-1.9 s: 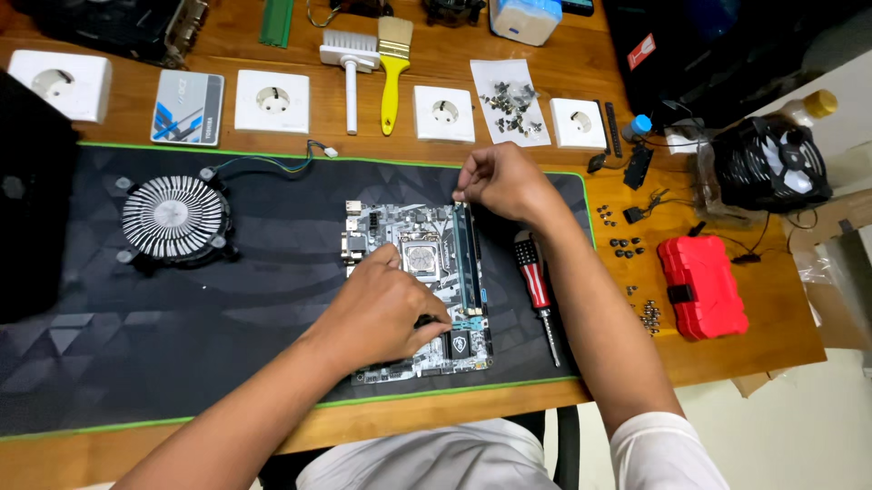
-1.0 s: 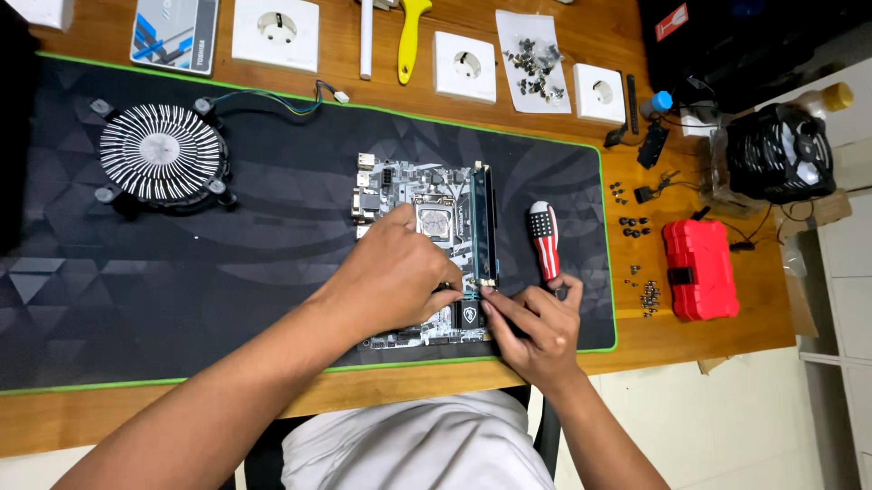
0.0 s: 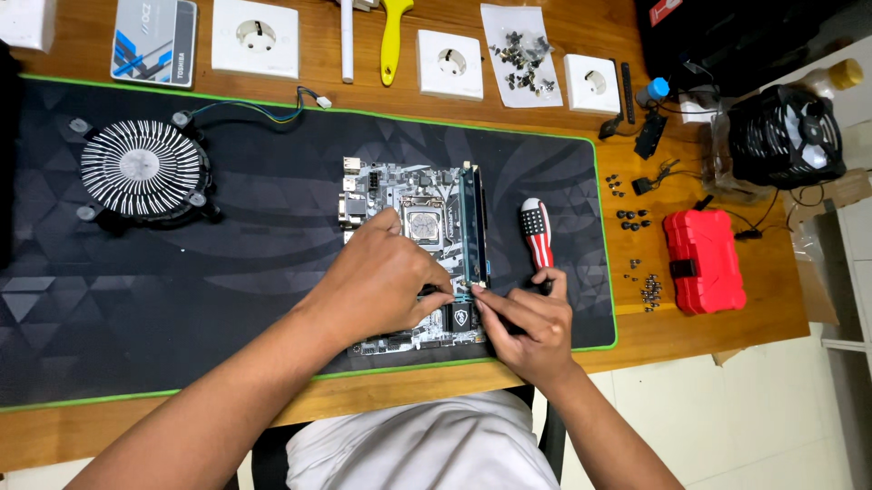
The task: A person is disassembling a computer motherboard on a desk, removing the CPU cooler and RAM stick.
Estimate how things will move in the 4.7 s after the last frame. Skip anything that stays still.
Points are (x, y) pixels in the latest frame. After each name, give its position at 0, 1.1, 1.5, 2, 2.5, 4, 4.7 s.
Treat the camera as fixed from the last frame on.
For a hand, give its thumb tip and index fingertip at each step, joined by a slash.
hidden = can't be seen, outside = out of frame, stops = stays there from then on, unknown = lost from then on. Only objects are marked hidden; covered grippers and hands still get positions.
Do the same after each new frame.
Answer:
blue RAM stick: (481, 225) (481, 225) (480, 223) (479, 219) (480, 220) (417, 170) (420, 139)
left hand: (441, 294)/(441, 294) (457, 289)/(455, 281) (440, 263)/(439, 259) (440, 265)/(442, 260) (438, 266)/(442, 261) (398, 174)/(396, 170) (379, 170)/(382, 179)
right hand: (480, 302)/(469, 292) (504, 273)/(504, 269) (479, 256)/(489, 263) (475, 247)/(485, 253) (492, 232)/(496, 238) (440, 188)/(438, 175) (449, 163)/(441, 157)

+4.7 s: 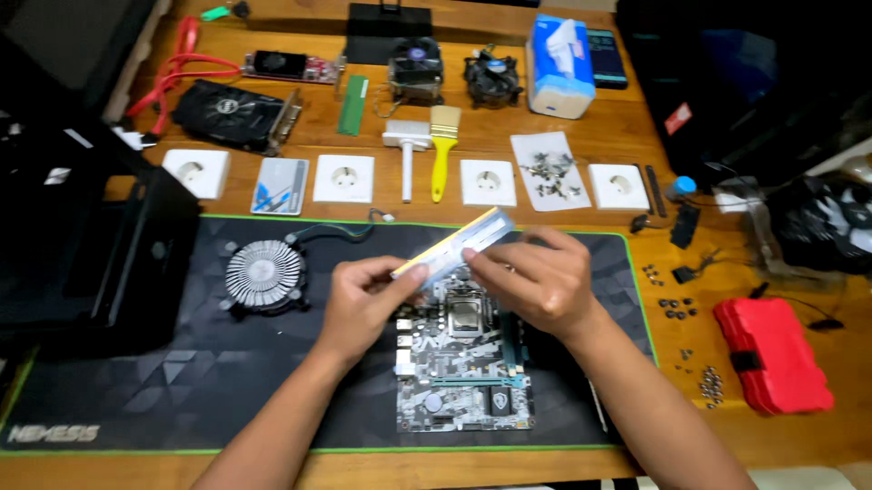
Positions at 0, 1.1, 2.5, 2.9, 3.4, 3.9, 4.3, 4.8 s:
blue RAM stick: (454, 248) (347, 111) (322, 128) stops
left hand: (424, 271)/(427, 277) (398, 253)/(396, 262) (410, 273)/(402, 284) (411, 272)/(403, 287) (413, 268)/(401, 285) (422, 271)/(408, 296) (453, 302)/(451, 303) (467, 318)/(467, 322)
right hand: (472, 266)/(466, 261) (362, 123)/(361, 130) (336, 134)/(347, 133) (319, 134)/(335, 130) (319, 136)/(346, 141) (472, 261)/(490, 271) (529, 289)/(532, 289) (512, 309)/(523, 315)

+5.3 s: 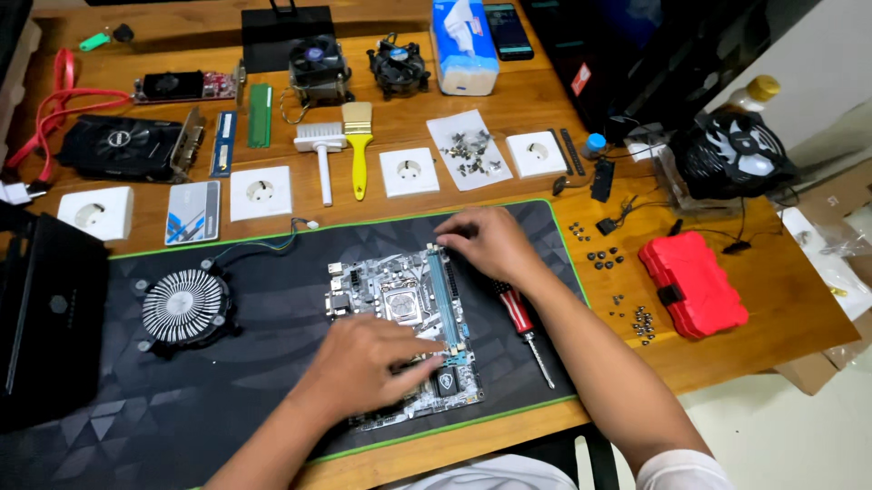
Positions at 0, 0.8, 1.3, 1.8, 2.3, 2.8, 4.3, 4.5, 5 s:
blue RAM stick: (447, 297) (447, 297) (447, 297) (447, 297) (447, 297) (447, 297) (444, 298) (445, 297) (438, 260)
left hand: (439, 357)/(442, 351) (445, 373)/(447, 365) (442, 373)/(444, 363) (441, 374)/(440, 366) (442, 372)/(439, 366) (443, 372)/(440, 364) (360, 291)/(363, 284) (358, 291)/(360, 284) (360, 286)/(359, 273)
right hand: (438, 238)/(438, 233) (435, 242)/(431, 240) (445, 236)/(441, 230) (476, 361)/(469, 358) (468, 358)/(461, 358) (466, 355)/(460, 358) (448, 295)/(455, 299) (446, 296)/(457, 302) (445, 266)/(449, 270)

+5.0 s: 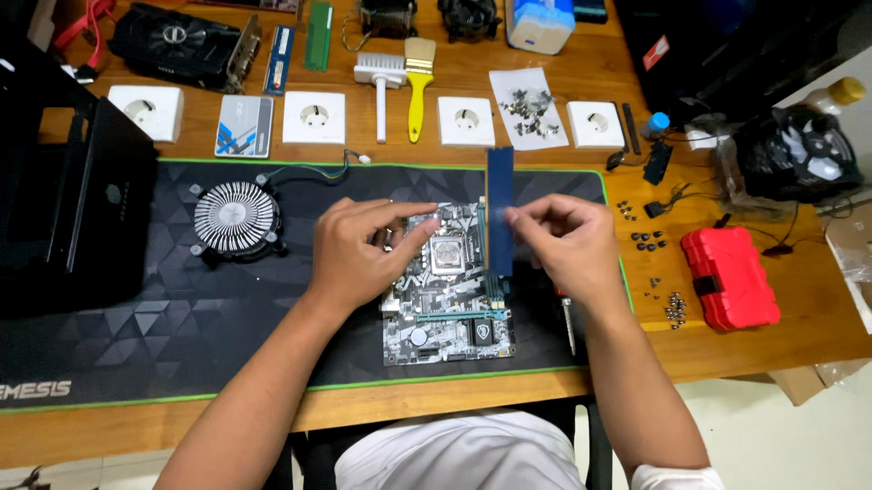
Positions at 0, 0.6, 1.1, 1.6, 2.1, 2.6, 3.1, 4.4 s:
blue RAM stick: (500, 212) (468, 217) (471, 256) (452, 230) (403, 153) (301, 56) (281, 52) (282, 69)
left hand: (434, 222)/(436, 208) (452, 264)/(454, 244) (443, 233)/(434, 186) (432, 253)/(435, 238) (391, 189)/(376, 163) (352, 179)/(373, 178) (360, 183)/(379, 185) (378, 198)/(387, 219)
right hand: (509, 219)/(512, 224) (482, 222)/(479, 224) (482, 252)/(486, 250) (468, 236)/(465, 236) (417, 161)/(416, 158) (310, 60)/(314, 66) (284, 52)/(289, 63) (349, 93)/(349, 96)

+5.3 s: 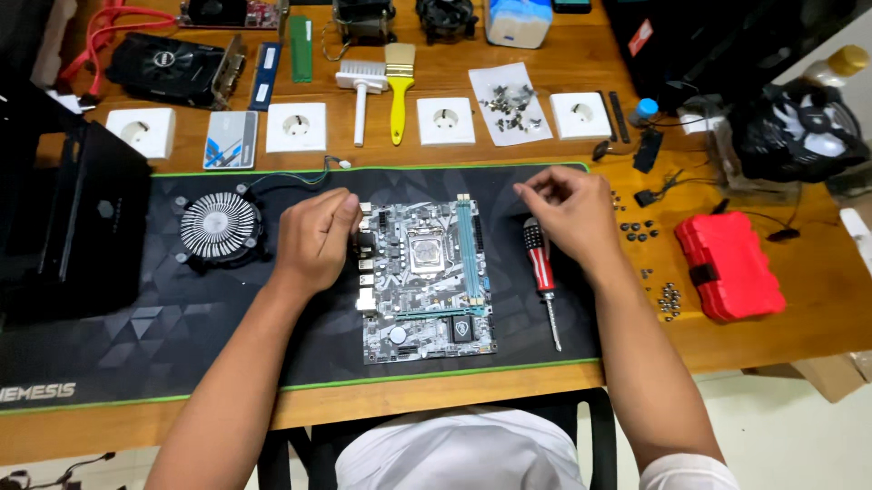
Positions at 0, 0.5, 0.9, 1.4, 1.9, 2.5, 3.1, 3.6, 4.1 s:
metal CPU socket cover with lever: (426, 238) (426, 238) (426, 238) (427, 240) (426, 240) (424, 234) (422, 234) (426, 229) (427, 218)
left hand: (350, 192)/(347, 235) (374, 203)/(358, 237) (387, 247)/(373, 239) (380, 251)/(383, 235) stops
right hand: (519, 194)/(523, 190) (489, 220)/(485, 212) (463, 260)/(463, 252) (458, 267)/(460, 260) (463, 266)/(463, 262) (455, 247)/(451, 226) (445, 201)/(436, 187) (445, 195)/(443, 187) (445, 197)/(443, 188)

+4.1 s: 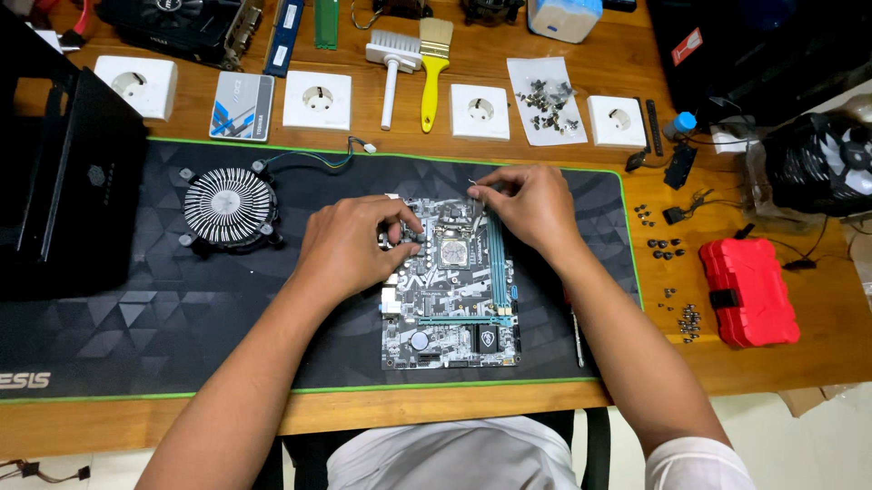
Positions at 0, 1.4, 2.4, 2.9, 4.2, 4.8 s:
square silver CPU chip: (454, 252) (454, 252) (457, 250) (455, 254) (581, 194) (581, 194)
right hand: (478, 195)/(477, 185) (464, 266)/(457, 236) (465, 271)/(461, 239) (467, 255)/(458, 241) (595, 188)/(594, 167) (593, 187)/(594, 172)

